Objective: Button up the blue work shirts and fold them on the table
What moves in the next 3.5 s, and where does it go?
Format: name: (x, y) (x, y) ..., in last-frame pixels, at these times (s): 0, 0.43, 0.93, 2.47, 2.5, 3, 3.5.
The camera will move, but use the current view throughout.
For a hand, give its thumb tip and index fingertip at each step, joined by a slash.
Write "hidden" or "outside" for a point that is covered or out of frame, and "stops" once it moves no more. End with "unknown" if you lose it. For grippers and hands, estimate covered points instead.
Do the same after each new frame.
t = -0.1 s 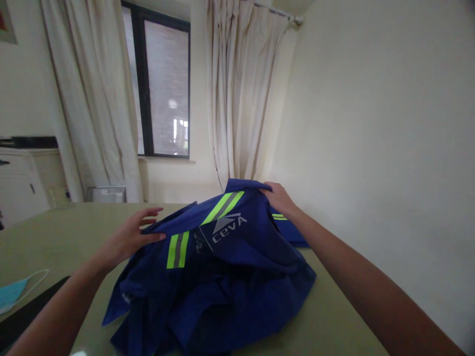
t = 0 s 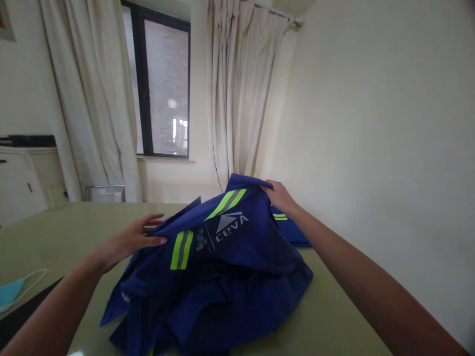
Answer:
blue work shirt with reflective stripes: (219, 267) (220, 272) (233, 285) (239, 275) (238, 274) (238, 257) (233, 276)
left hand: (169, 238)/(170, 221) (183, 244)/(185, 239) (196, 198)/(219, 203) (199, 262)/(194, 271) (197, 270)/(191, 282) (215, 261)/(220, 262) (169, 239)/(173, 253)
right hand: (261, 186)/(259, 191) (267, 173)/(266, 184) unknown

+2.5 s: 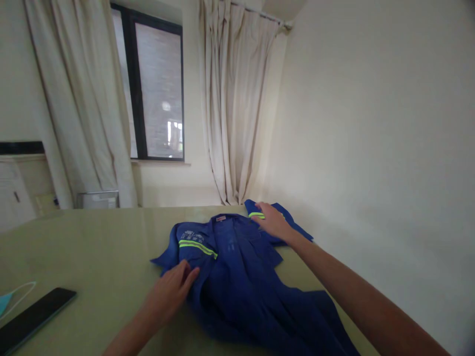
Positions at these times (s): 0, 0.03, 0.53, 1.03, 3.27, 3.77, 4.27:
blue work shirt with reflective stripes: (237, 277) (237, 276) (236, 258) (231, 278) (216, 285) (220, 288) (216, 286)
left hand: (197, 266)/(192, 275) (195, 274)/(189, 286) (214, 263)/(218, 265) (165, 244)/(170, 258) unknown
right hand: (252, 218)/(254, 210) (254, 225)/(257, 220) (271, 273)/(263, 264) (290, 240)/(283, 238) (325, 238)/(327, 243) (264, 308)/(260, 282) (268, 251)/(268, 246)

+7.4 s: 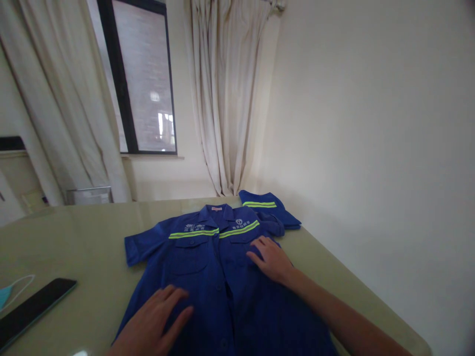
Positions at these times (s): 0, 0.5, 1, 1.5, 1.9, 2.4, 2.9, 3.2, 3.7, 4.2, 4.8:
blue work shirt with reflective stripes: (221, 277) (210, 248) (206, 245) (205, 244) (206, 243) (207, 244) stops
right hand: (248, 254)/(249, 249) (215, 229)/(218, 220) (208, 247)/(212, 234) (210, 285)/(215, 271) (218, 290)/(220, 283) (217, 298)/(221, 285) (226, 263)/(225, 270) (223, 268)/(225, 275) (222, 277)/(216, 275) (219, 282)/(212, 281) (219, 276)/(218, 275)

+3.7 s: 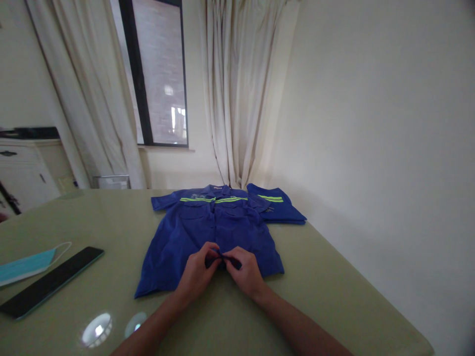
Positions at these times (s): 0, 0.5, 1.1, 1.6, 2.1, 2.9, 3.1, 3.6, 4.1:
left hand: (218, 260)/(221, 252) (214, 261)/(221, 256) (214, 262)/(223, 258) (215, 261)/(221, 257) (216, 260)/(225, 256) (224, 260)/(225, 254) (223, 262)/(227, 260) (210, 269)/(214, 251) (216, 247)/(219, 247)
right hand: (226, 260)/(220, 258) (223, 263)/(217, 262) (223, 258)/(222, 258) (224, 258)/(224, 258) (226, 256)/(225, 257) (226, 256)/(227, 258) (225, 256)/(227, 260) (223, 260)/(232, 270) (226, 243)/(225, 244)

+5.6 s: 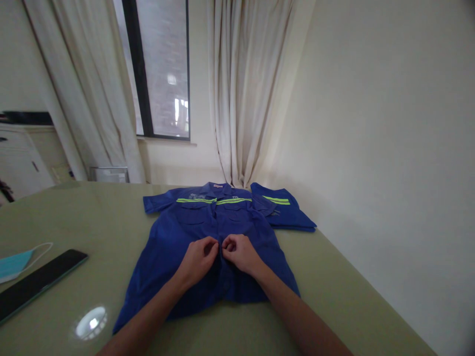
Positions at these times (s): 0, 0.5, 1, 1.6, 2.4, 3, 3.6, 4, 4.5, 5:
blue work shirt with reflective stripes: (217, 239) (216, 238) (216, 238) (216, 243) (216, 247) (216, 248) (216, 246) (215, 247) (215, 249) (212, 254)
left hand: (219, 246)/(221, 250) (221, 244)/(217, 247) (219, 243)/(215, 244) (210, 248)/(214, 240) (211, 239)/(213, 239) (213, 234)/(216, 235) (212, 236)/(216, 237) (212, 234)/(215, 233) (217, 236)/(216, 233) (205, 244)/(206, 230)
right hand: (223, 253)/(222, 251) (221, 249)/(221, 249) (220, 245)/(220, 247) (226, 247)/(227, 254) (221, 233)/(219, 230) (221, 233)/(218, 231) (219, 234)/(215, 235) (217, 234)/(217, 234) (218, 232)/(218, 234) (217, 233)/(222, 239)

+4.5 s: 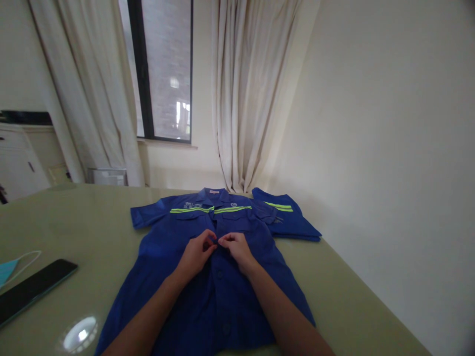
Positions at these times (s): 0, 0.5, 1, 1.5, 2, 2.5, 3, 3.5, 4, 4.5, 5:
blue work shirt with reflective stripes: (215, 259) (212, 265) (209, 269) (212, 267) (211, 268) (212, 267) (212, 268) (211, 268) (211, 273) stops
left hand: (217, 246)/(217, 242) (205, 254)/(206, 238) (205, 237)/(203, 236) (207, 237)/(207, 235) (206, 237)/(208, 236) (209, 231)/(213, 231) (207, 232)/(212, 228) (210, 233)/(212, 227) (210, 243)/(208, 230) (206, 231)/(207, 231) (209, 226)/(212, 225)
right hand: (219, 241)/(219, 243) (217, 242)/(223, 248) (218, 233)/(215, 234) (216, 233)/(215, 223) (215, 230)/(214, 232) (215, 230)/(213, 230) (212, 233)/(212, 233) (214, 232)/(213, 235) (215, 229)/(216, 232) (217, 225)/(216, 228) (215, 228)/(213, 226)

